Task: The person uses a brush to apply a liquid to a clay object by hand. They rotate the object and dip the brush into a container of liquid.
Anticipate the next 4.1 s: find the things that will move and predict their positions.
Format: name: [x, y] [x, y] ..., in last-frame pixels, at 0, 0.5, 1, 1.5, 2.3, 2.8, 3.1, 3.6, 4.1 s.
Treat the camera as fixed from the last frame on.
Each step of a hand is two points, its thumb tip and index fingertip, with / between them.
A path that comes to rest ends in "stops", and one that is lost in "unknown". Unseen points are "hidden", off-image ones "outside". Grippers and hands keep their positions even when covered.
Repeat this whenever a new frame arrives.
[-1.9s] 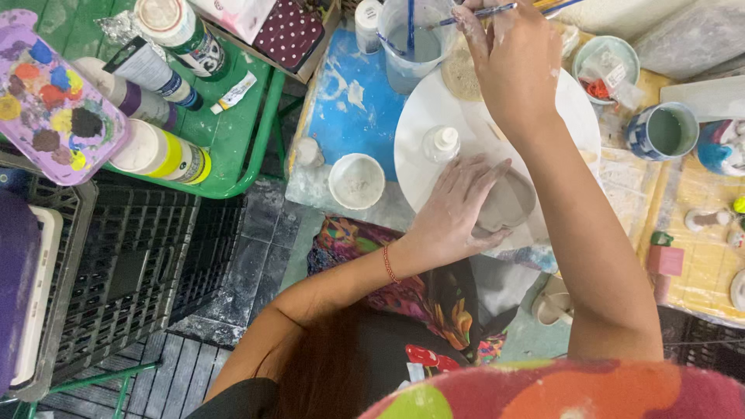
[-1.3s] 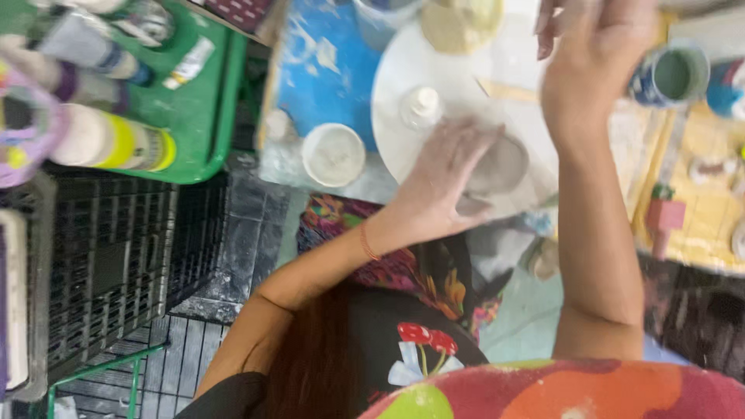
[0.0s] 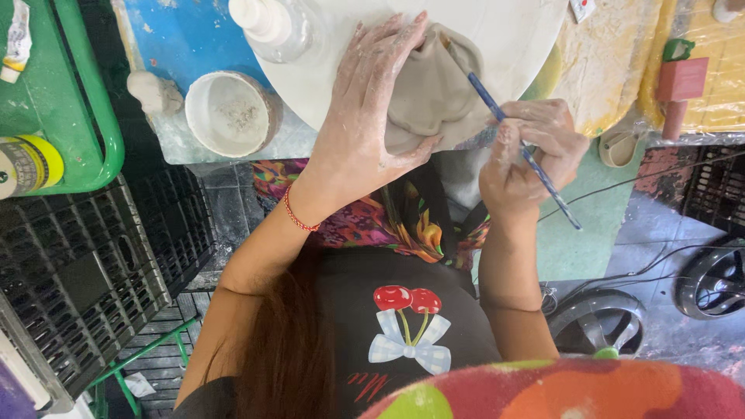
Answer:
blue-handled paintbrush: [510, 130] [512, 122] [493, 133] [516, 154] [515, 124] [527, 124] [500, 132] [499, 131] [505, 143]
right hand: [506, 116]/[520, 131] [508, 104]/[526, 117] [486, 114]/[493, 130] [520, 140]/[511, 155] [516, 114]/[529, 123] [525, 111]/[538, 120] [491, 118]/[497, 133] [488, 119]/[502, 129] [500, 127]/[501, 142]

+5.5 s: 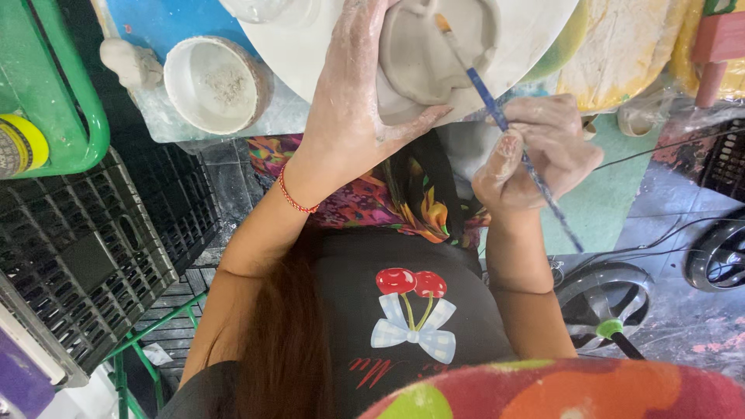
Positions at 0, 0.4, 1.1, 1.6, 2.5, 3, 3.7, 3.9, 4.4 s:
blue-handled paintbrush: [509, 132] [488, 112] [468, 119] [468, 132] [471, 120] [479, 133] [499, 125] [491, 106] [478, 118]
right hand: [506, 127]/[529, 130] [474, 96]/[504, 106] [451, 102]/[485, 112] [454, 113]/[481, 126] [455, 92]/[484, 102] [459, 114]/[486, 122] [484, 106]/[512, 117] [478, 83]/[504, 100] [469, 95]/[490, 113]

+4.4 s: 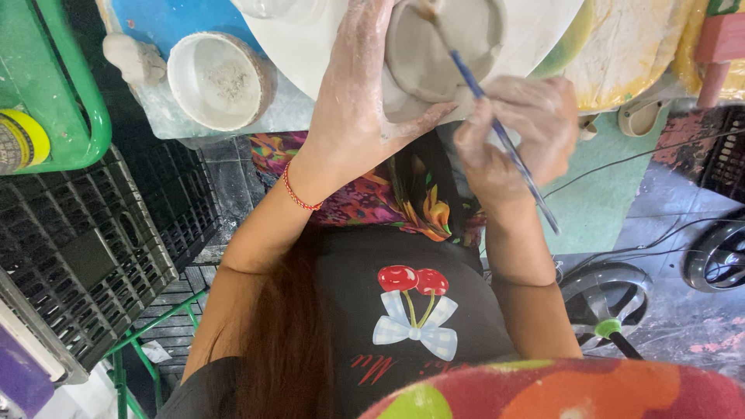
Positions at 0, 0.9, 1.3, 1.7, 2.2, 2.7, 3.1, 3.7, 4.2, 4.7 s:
blue-handled paintbrush: [490, 118] outside outside outside outside [512, 127] [488, 116] [484, 119] [480, 130] [502, 115]
gray clay dish: [443, 44] [424, 57] [421, 44] [423, 44] [432, 34] [444, 50] stops
left hand: [439, 110]/outside [453, 106]/outside [452, 107]/outside [452, 98]/outside [443, 99]/[378, 56] [432, 108]/[393, 36] [435, 106]/[387, 49] [443, 104]/[390, 43] [444, 108]/[380, 61] [442, 108]/[382, 56]

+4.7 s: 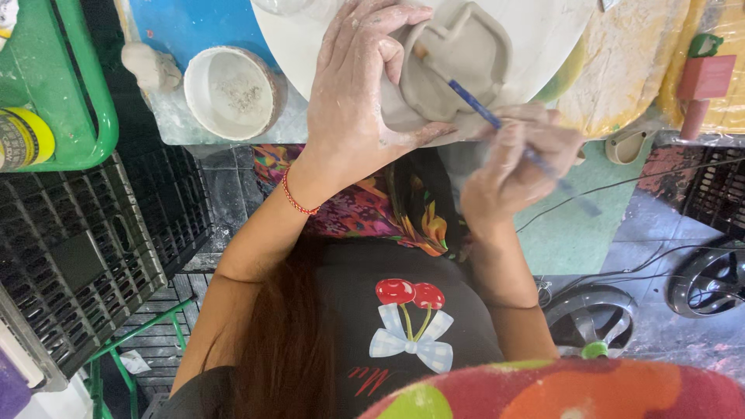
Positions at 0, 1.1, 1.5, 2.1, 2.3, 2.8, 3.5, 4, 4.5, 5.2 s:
blue-handled paintbrush: [505, 130] [474, 136] [490, 133] [500, 139] [517, 162] [518, 170] [555, 195] [561, 190] [575, 174] [575, 166]
left hand: [448, 121]/[396, 70] [456, 121]/[396, 73] [455, 119]/[396, 74] [449, 124]/[401, 64] [443, 124]/[397, 67] [444, 127]/[404, 31] [443, 128]/[404, 97] [425, 134]/[445, 80] [431, 130]/[434, 60] [432, 131]/[417, 44]
right hand: [519, 123]/[521, 131] [471, 134]/[474, 146] [492, 123]/[480, 139] [507, 133]/[488, 148] [526, 155]/[521, 161] [523, 158]/[505, 171] [577, 185]/[587, 195] [586, 200]/[584, 193] [607, 173]/[592, 175] [611, 162]/[598, 168]

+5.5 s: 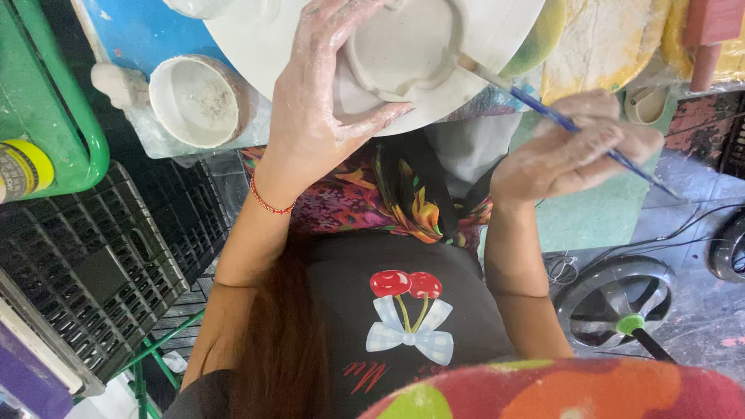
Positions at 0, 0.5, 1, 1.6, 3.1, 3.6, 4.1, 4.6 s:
blue-handled paintbrush: [568, 126] [573, 144] [590, 134] [551, 157] [540, 174] [584, 175] [542, 158] [540, 179]
left hand: [405, 109]/[362, 13] [409, 108]/[365, 14] [407, 107]/[362, 16] [399, 112]/[364, 22] [394, 119]/[370, 37] [397, 115]/[368, 29] [402, 108]/[347, 10] [386, 117]/[342, 6]
right hand: [606, 121]/[595, 123] [616, 132]/[606, 126] [619, 118]/[623, 115] [558, 162]/[543, 151] [537, 177]/[533, 154] [593, 177]/[599, 156] [556, 166]/[562, 159] [561, 189]/[568, 172]

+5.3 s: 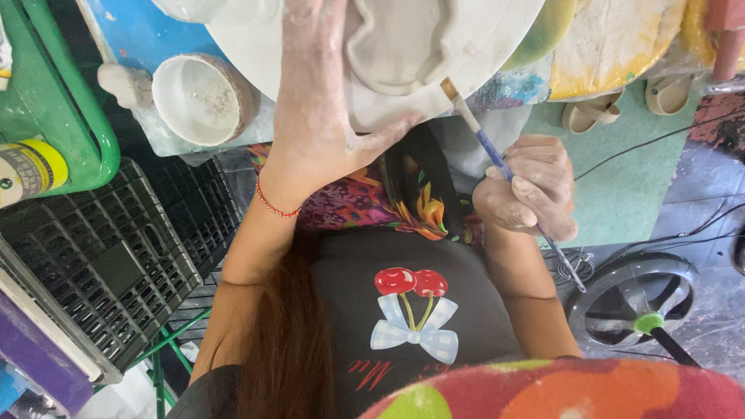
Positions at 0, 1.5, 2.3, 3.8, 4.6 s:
blue-handled paintbrush: [512, 184] [473, 172] [512, 167] [516, 185] [584, 157]
left hand: [396, 118]/[330, 3] [388, 108]/[318, 10] [384, 111]/[317, 11] stops
right hand: [516, 221]/[529, 186] [453, 194]/[484, 190] [528, 194]/[536, 167] [498, 179]/[506, 173] [624, 156]/[603, 138]

